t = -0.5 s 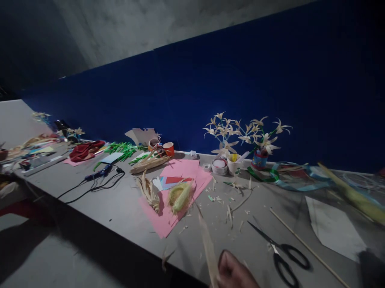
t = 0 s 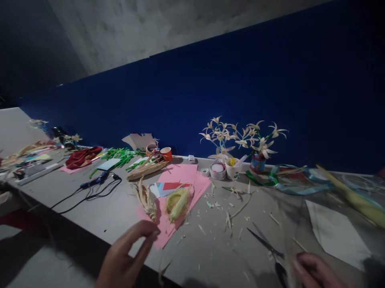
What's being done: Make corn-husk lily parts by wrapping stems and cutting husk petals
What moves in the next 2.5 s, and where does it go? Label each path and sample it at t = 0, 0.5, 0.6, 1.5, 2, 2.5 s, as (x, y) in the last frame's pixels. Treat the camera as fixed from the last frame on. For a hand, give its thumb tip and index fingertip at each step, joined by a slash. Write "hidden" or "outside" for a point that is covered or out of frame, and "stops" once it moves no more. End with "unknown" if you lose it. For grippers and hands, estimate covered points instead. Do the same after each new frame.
pale green corn husk: (177, 205) (181, 202) (180, 202) (174, 210) (175, 213) (173, 218)
left hand: (157, 231)/(158, 228) (175, 211)/(177, 208) (174, 214)/(176, 208) (166, 221)/(170, 214) (169, 220)/(167, 220) (180, 226)/(179, 221)

